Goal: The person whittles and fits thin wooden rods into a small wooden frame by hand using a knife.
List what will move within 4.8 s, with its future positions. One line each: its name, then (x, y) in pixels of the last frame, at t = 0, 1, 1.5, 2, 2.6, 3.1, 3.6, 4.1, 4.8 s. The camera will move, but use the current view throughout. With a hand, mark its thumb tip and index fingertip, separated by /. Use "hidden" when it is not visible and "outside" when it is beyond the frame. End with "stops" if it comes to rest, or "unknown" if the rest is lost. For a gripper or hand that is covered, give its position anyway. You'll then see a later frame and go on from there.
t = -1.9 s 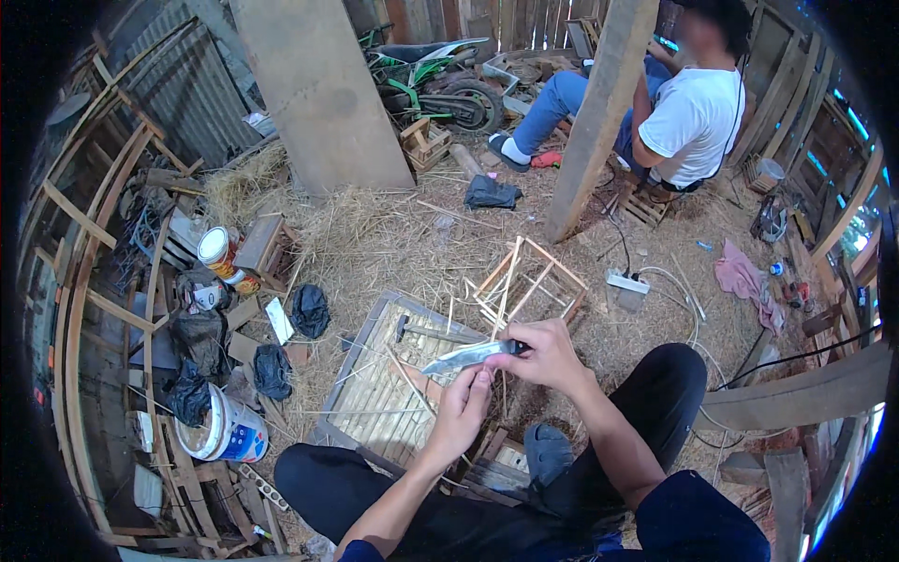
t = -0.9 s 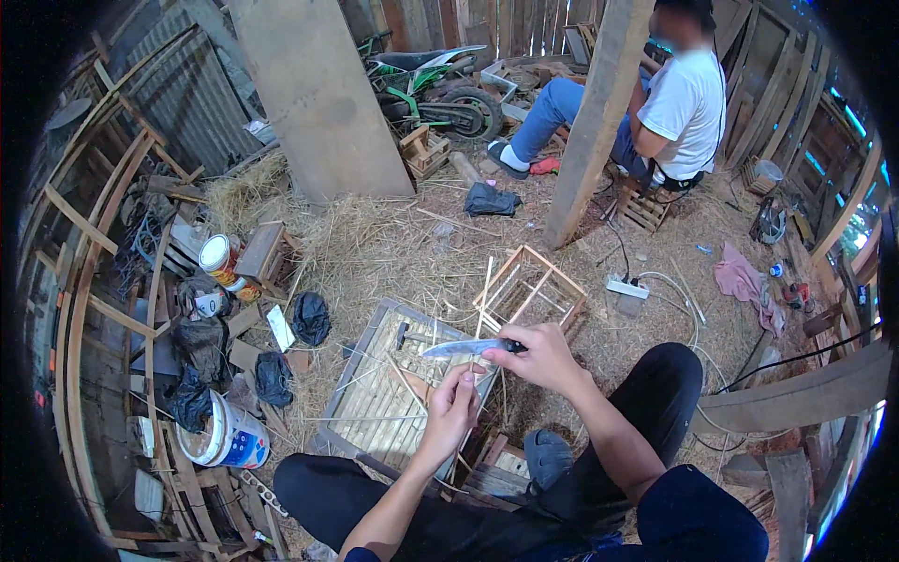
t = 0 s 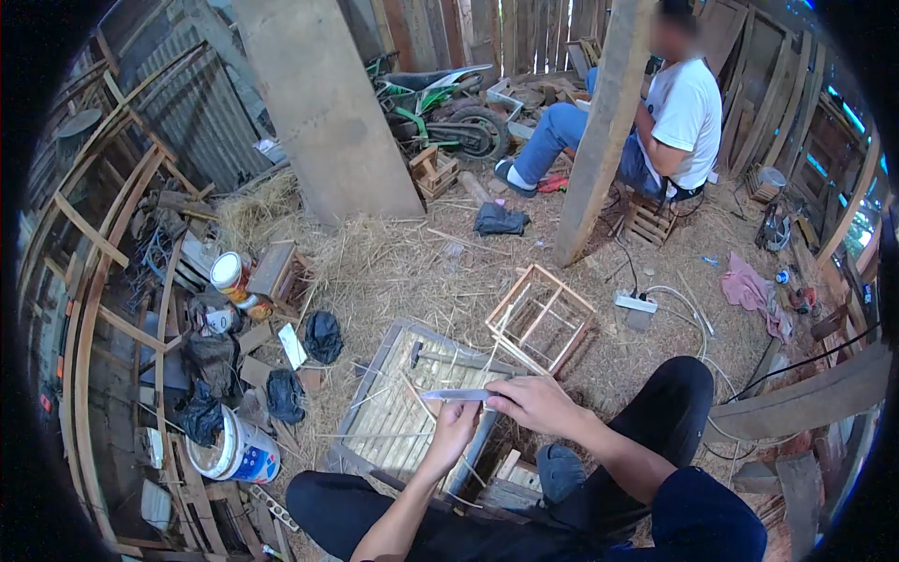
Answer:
knife with black handle: (471, 396) (465, 391) (493, 358) (501, 339) (473, 377) (510, 361) (504, 376) (466, 381) (457, 373)
thin wooden rod: (480, 382) (482, 374) (490, 370) (489, 365) (490, 362) (516, 376) (508, 391) (479, 375) (470, 379)
left hand: (477, 396)/(480, 413) (480, 389)/(493, 392) (491, 379)/(497, 390) (480, 380)/(491, 382) (487, 375)/(496, 384) (514, 390)/(521, 396) (503, 406)/(510, 414) (470, 390)/(480, 404) (472, 386)/(480, 389)
right hand: (492, 402)/(491, 388) (494, 391)/(486, 377) (522, 356)/(515, 341) (529, 348)/(525, 330) (502, 372)/(500, 355) (539, 357)/(536, 342) (530, 372)/(528, 351) (495, 383)/(491, 365) (488, 374)/(485, 353)

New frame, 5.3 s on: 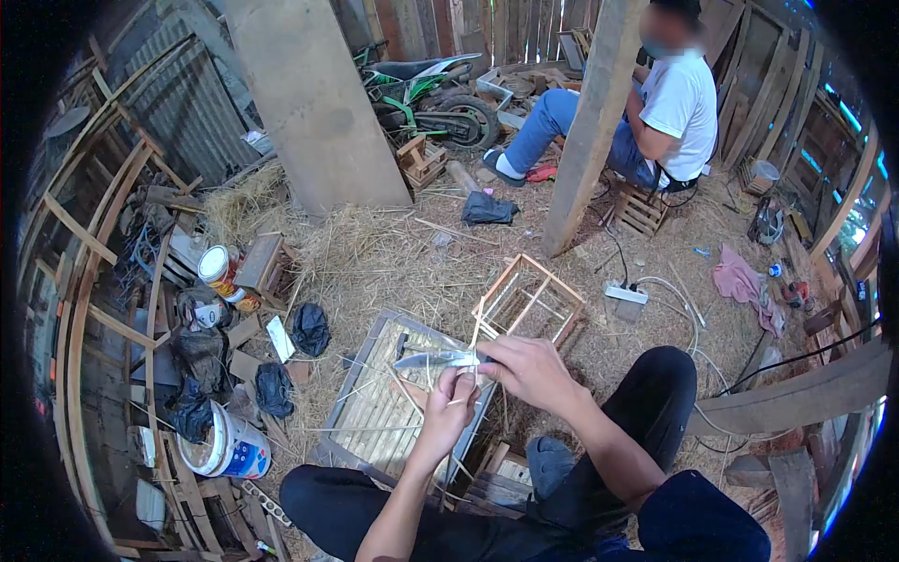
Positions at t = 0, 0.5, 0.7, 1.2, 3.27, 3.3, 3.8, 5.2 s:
knife with black handle: (449, 360) (437, 370) (439, 367) (455, 375) (459, 343) (460, 345) (453, 348) (460, 377)
thin wooden rod: (468, 368) (456, 372) (455, 373) (462, 382) (476, 331) (477, 332) (474, 337) (479, 357)
left hand: (468, 375)/(473, 377) (453, 374)/(463, 388) (452, 380)/(460, 394) (457, 390)/(464, 408) (475, 335)/(486, 349) (476, 341)/(485, 352) (469, 353)/(476, 364) (479, 378)/(488, 373)
right hand: (480, 373)/(480, 350) (470, 376)/(467, 353) (471, 370)/(467, 350) (488, 366)/(489, 348) (492, 348)/(488, 328) (492, 350)/(488, 330) (482, 357)/(484, 339) (483, 385)/(482, 361)

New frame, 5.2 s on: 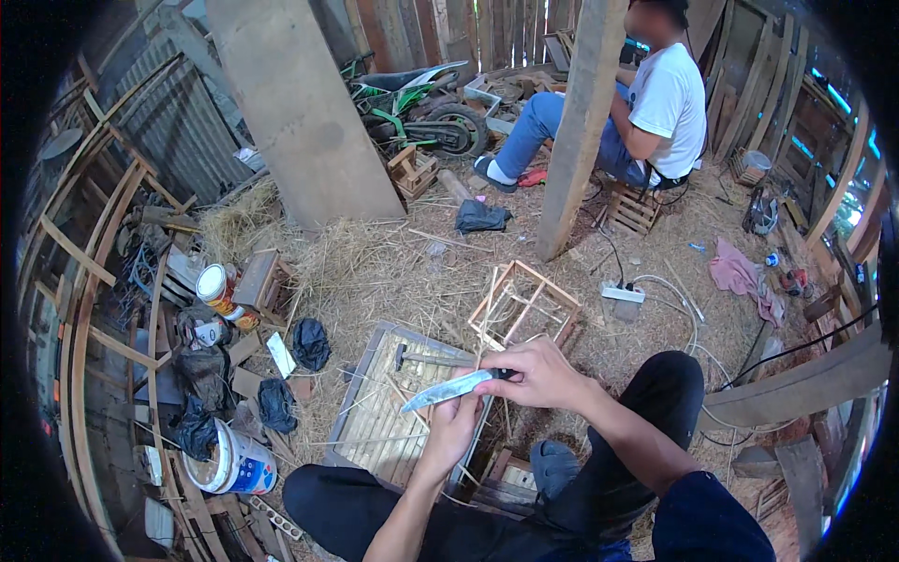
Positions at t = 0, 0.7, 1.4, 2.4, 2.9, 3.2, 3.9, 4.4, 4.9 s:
knife with black handle: (458, 386) (502, 328) (452, 358) (508, 304) (455, 344) (409, 386) (516, 251) (459, 333) (448, 375)
thin wooden rod: (476, 365) (490, 362) (466, 359) (441, 385) (423, 376) (419, 371) (446, 420) (428, 372) (461, 358)
left hand: (477, 386)/(486, 381) (485, 378)/(492, 388) (466, 364)/(474, 380) (438, 405)/(449, 420) (422, 379)/(431, 385) (415, 377)/(424, 377) (434, 421)/(444, 431) (428, 380)/(437, 378) (461, 376)/(472, 380)
right hand: (481, 393)/(480, 370) (522, 342)/(529, 318) (479, 365)/(485, 341) (529, 312)/(538, 300) (475, 351)/(485, 332) (432, 391)/(435, 369) (529, 274)/(532, 263) (482, 341)/(490, 324) (470, 382)/(472, 358)

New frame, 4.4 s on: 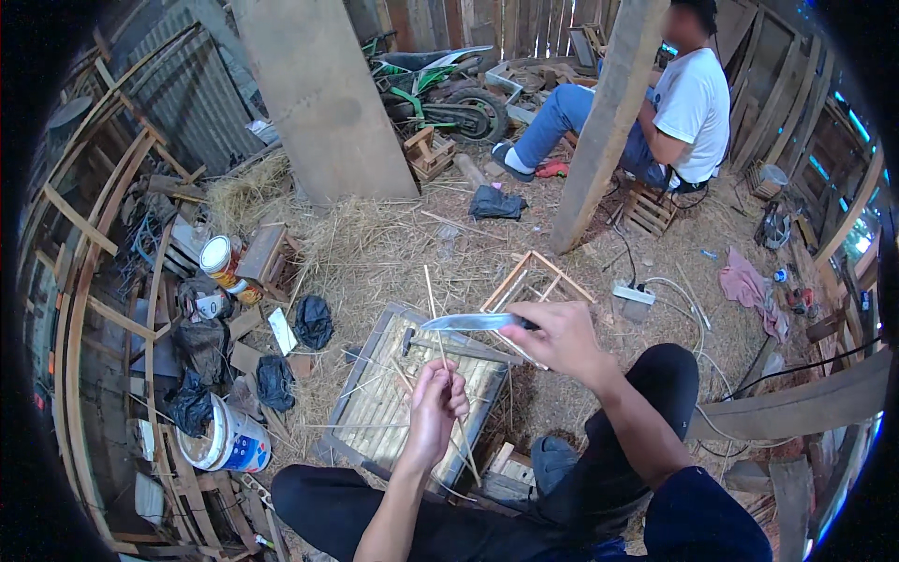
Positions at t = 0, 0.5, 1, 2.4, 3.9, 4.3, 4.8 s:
knife with black handle: (480, 322) (465, 365) (437, 374) (488, 293) (493, 315) (501, 300) (436, 353)
thin wooden rod: (444, 360) (479, 348) (452, 351) (418, 407) (454, 390) (428, 357) (412, 364)
left hand: (444, 368)/(453, 367) (478, 366)/(489, 371) (457, 380)/(465, 378) (412, 384)/(428, 382) (444, 404)/(460, 408) (423, 376)/(438, 382) (407, 379)/(423, 387)
right hand: (505, 331)/(514, 315) (488, 373)/(490, 348) (464, 382)/(467, 359) (506, 307)/(512, 293) (518, 332)/(526, 319) (519, 325)/(532, 312) (459, 365)/(468, 347)

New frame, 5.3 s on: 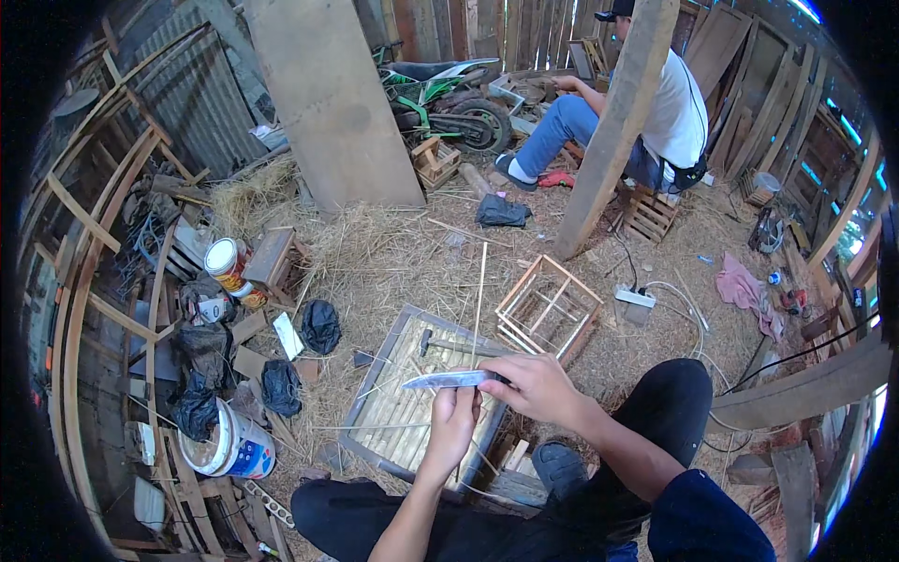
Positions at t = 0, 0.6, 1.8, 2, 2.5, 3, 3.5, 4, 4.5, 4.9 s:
knife with black handle: (457, 379) (455, 385) (443, 323) (437, 326) (408, 348) (410, 344) (419, 323) (436, 305) (433, 313) (452, 299)
thin wooden rod: (473, 358) (477, 358) (414, 364) (411, 367) (415, 356) (417, 349) (408, 358) (407, 359) (424, 353) (450, 340)
left hand: (468, 376)/(479, 386) (474, 378)/(483, 383) (415, 372)/(426, 382) (410, 372)/(422, 381) (414, 353)/(425, 360) (418, 348)/(427, 353) (408, 361)/(420, 365) (408, 362)/(418, 367) (424, 353)/(434, 357) (456, 339)/(459, 327)
right hand: (482, 389)/(484, 370) (484, 392)/(483, 370) (454, 343)/(460, 326) (453, 332)/(461, 318) (427, 354)/(433, 338) (427, 348)/(431, 331) (431, 327)/(439, 313) (447, 311)/(456, 301) (443, 319)/(452, 306) (468, 305)/(477, 293)

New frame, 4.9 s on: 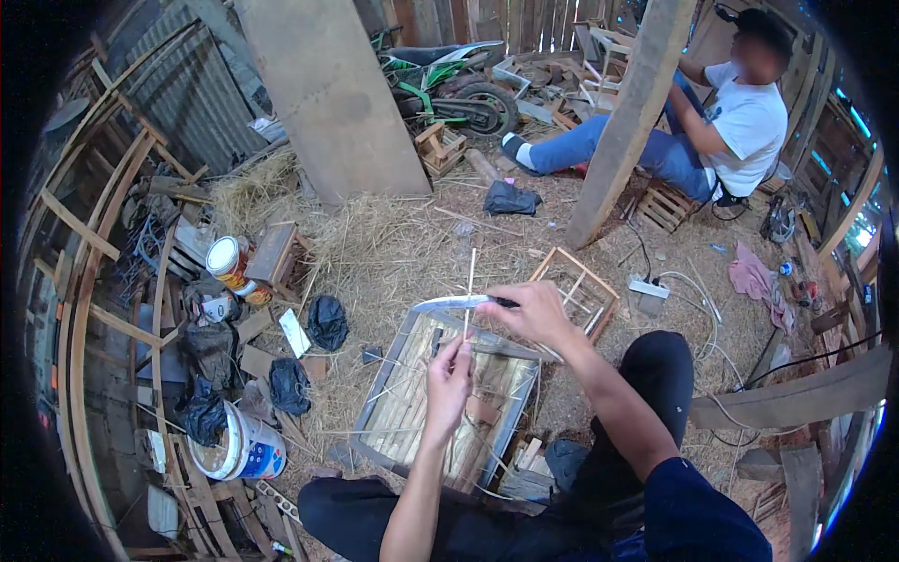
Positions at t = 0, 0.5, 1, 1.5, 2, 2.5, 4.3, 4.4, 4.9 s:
knife with black handle: (465, 302) (545, 308) (587, 301) (554, 342) (564, 321) (538, 361) (523, 380) (530, 379) (529, 363)
thin wooden rod: (464, 346) (525, 365) (538, 363) (553, 351) (548, 359) (538, 364) (531, 371) (532, 369) (518, 366)
left hand: (470, 345)/(472, 331) (529, 372)/(532, 355) (540, 370)/(543, 355) (557, 351)/(552, 332) (549, 372)/(548, 349) (541, 369)/(537, 346) (534, 382)/(527, 355) (535, 387)/(531, 360) (520, 378)/(519, 352)
right hand: (483, 310)/(491, 294) (562, 317)/(567, 301) (603, 309)/(607, 297) (575, 349)/(576, 334) (583, 335)/(584, 319) (562, 363)/(562, 347) (545, 379)/(543, 359) (550, 383)/(549, 360) (551, 367)/(557, 344)

